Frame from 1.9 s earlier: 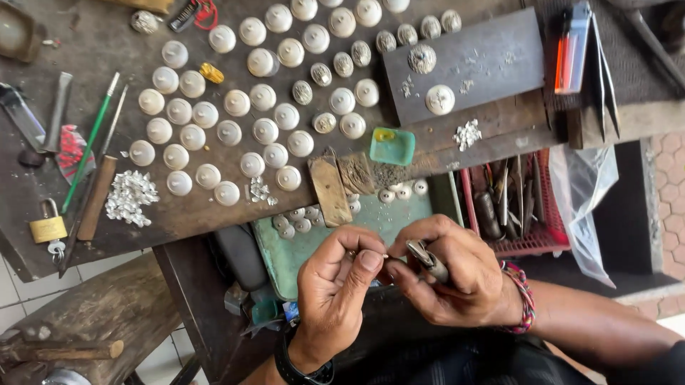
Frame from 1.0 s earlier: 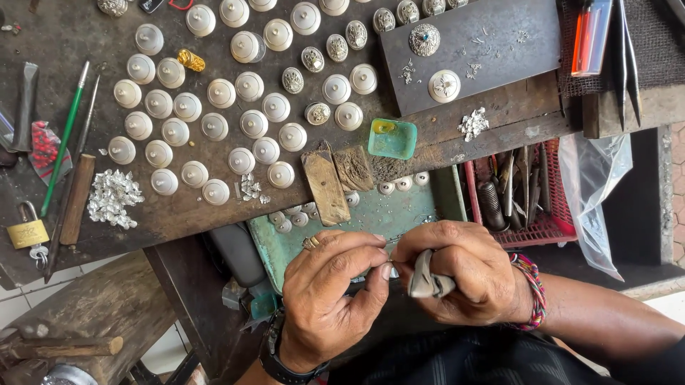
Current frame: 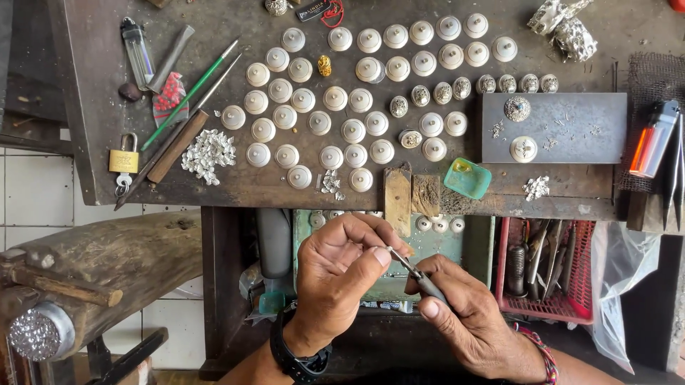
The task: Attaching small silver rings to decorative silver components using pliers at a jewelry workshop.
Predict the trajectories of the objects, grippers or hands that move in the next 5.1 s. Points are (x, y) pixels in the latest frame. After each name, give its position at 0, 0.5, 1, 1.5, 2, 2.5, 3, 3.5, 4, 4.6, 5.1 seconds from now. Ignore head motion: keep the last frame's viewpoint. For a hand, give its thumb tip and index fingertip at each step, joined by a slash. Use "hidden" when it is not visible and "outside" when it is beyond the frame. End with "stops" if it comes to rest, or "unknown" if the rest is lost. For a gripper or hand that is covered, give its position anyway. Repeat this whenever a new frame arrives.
grey-handled pliers: (426, 284) (426, 283) (425, 284) (427, 284) (476, 267) (483, 301) (455, 284) (429, 285) (431, 284) (458, 289) (496, 299)
tiny silver component: (389, 249) (389, 249) (388, 249) (391, 248) (434, 289) (437, 285) (408, 267) (386, 254) (387, 254) (394, 260) (451, 288)
left hand: (384, 252)/(383, 255) (386, 252)/(383, 257) (384, 252)/(381, 257) (386, 250)/(385, 258) (431, 288)/(431, 292) (433, 284)/(434, 287) (403, 268)/(398, 271) (380, 253)/(377, 259) (382, 251)/(377, 259) (388, 258)/(388, 267) (445, 286)/(441, 291)
right hand: (428, 302)/(408, 298) (426, 302)/(411, 297) (424, 302)/(427, 307) (427, 300)/(434, 307) (445, 277)/(464, 285) (443, 291)/(489, 309) (446, 302)/(442, 311) (432, 303)/(417, 312) (434, 301)/(434, 309) (442, 306)/(454, 304) (460, 296)/(490, 286)

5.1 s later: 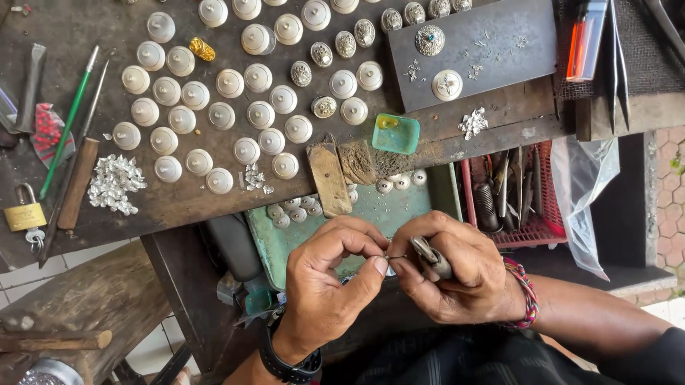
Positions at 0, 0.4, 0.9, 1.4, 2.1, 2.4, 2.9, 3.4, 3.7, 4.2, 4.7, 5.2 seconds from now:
grey-handled pliers: (432, 258) (427, 243) (396, 252) (367, 265) (368, 264) (370, 263) (374, 262) (436, 267) (436, 258) (438, 252) (371, 268) (370, 268)
tiny silver component: (386, 258) (388, 253) (343, 250) (310, 243) (310, 242) (312, 241) (311, 241) (383, 261) (394, 253) (376, 257) (314, 247) (313, 244)
left hand: (381, 257)/(381, 262) (383, 253)/(381, 251) (338, 250)/(336, 256) (307, 250)/(305, 252) (307, 250)/(305, 252) (308, 248)/(306, 250) (306, 248)/(307, 251) (377, 262)/(378, 264) (388, 253)/(387, 251) (373, 257)/(371, 263) (309, 249)/(308, 255) (309, 247)/(306, 252)
right hand: (398, 263)/(421, 247) (395, 251)/(435, 265) (390, 276)/(390, 281) (369, 290)/(362, 288) (370, 286)/(367, 288) (372, 283)/(375, 289) (374, 282)/(397, 284) (399, 266)/(437, 265) (406, 258)/(430, 260) (391, 260)/(432, 270) (374, 290)/(368, 295) (372, 289)/(371, 293)

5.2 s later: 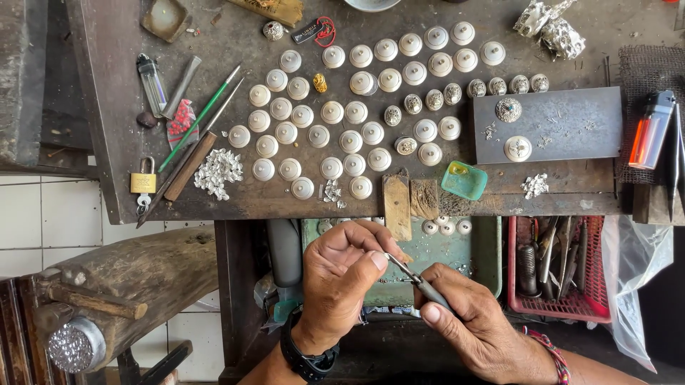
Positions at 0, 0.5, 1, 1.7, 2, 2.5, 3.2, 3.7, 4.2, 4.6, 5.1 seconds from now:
grey-handled pliers: (427, 290) (427, 289) (496, 296) (495, 282) (507, 281) (607, 173) (613, 173) (595, 176) (610, 174) (637, 173) (496, 283)
tiny silver component: (386, 255) (385, 255) (421, 284) (442, 283) hidden hidden hidden hidden hidden hidden hidden
left hand: (383, 257)/(379, 260) (381, 256)/(380, 260) (418, 279)/(417, 289) (431, 280)/(436, 288) (443, 285)/(450, 284) (452, 278)/(452, 270) (439, 251)/(440, 245) (333, 201)/(339, 190) (344, 199)/(356, 190) (357, 205)/(361, 199) (435, 267)/(435, 259)
right hand: (431, 308)/(421, 315) (428, 306)/(440, 314) (452, 298)/(483, 281) (451, 288)/(495, 309) (492, 283)/(503, 288) (586, 182)/(584, 182) (571, 182)/(573, 189) (559, 190)/(566, 188) (560, 185)/(575, 195) (569, 179)/(591, 218) (463, 286)/(500, 284)

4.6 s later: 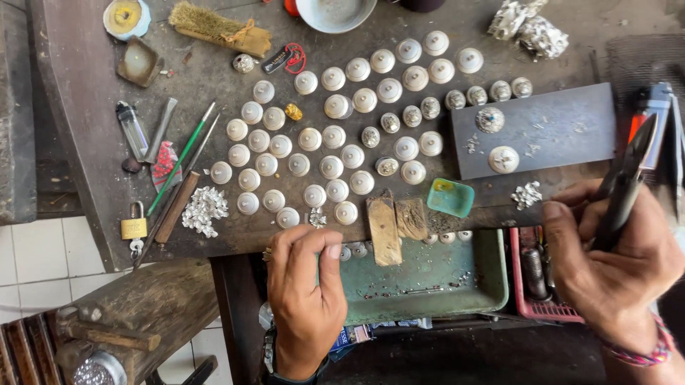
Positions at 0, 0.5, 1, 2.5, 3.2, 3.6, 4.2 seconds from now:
grey-handled pliers: (625, 187) (481, 318) (480, 302) (412, 314) (416, 315) (417, 314) (470, 298)
tiny silver component: hidden (433, 306) (440, 305) (365, 288) (366, 289) (368, 287) (414, 317)
left hand: (330, 246)/(336, 237) (418, 302)/(418, 293) (432, 310)/(426, 295) (362, 290)/(359, 296) (362, 290)/(359, 297) (365, 288)/(362, 295) (408, 315)/(409, 319)
right hand: (555, 196)/(581, 238) (447, 322)/(484, 319) (449, 309)/(487, 332) (412, 338)/(401, 328) (412, 334)/(426, 337) (414, 333)/(425, 334) (442, 305)/(458, 304)

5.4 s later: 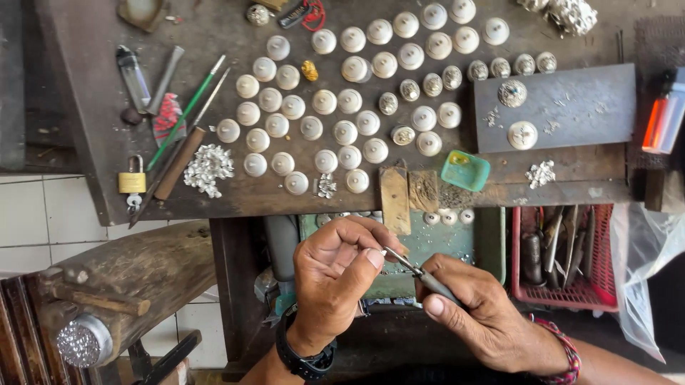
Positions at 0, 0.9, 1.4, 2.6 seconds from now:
grey-handled pliers: (430, 281) (426, 280) (429, 282) (491, 278)
tiny silver component: (383, 252) (381, 249) (382, 250) (446, 278)
left hand: (378, 250)/(379, 256) (375, 247)/(374, 254) (378, 247)/(377, 254) (440, 276)/(439, 276)
right hand: (431, 299)/(424, 310) (428, 298)/(424, 309) (426, 299)/(446, 309) (453, 279)/(486, 294)

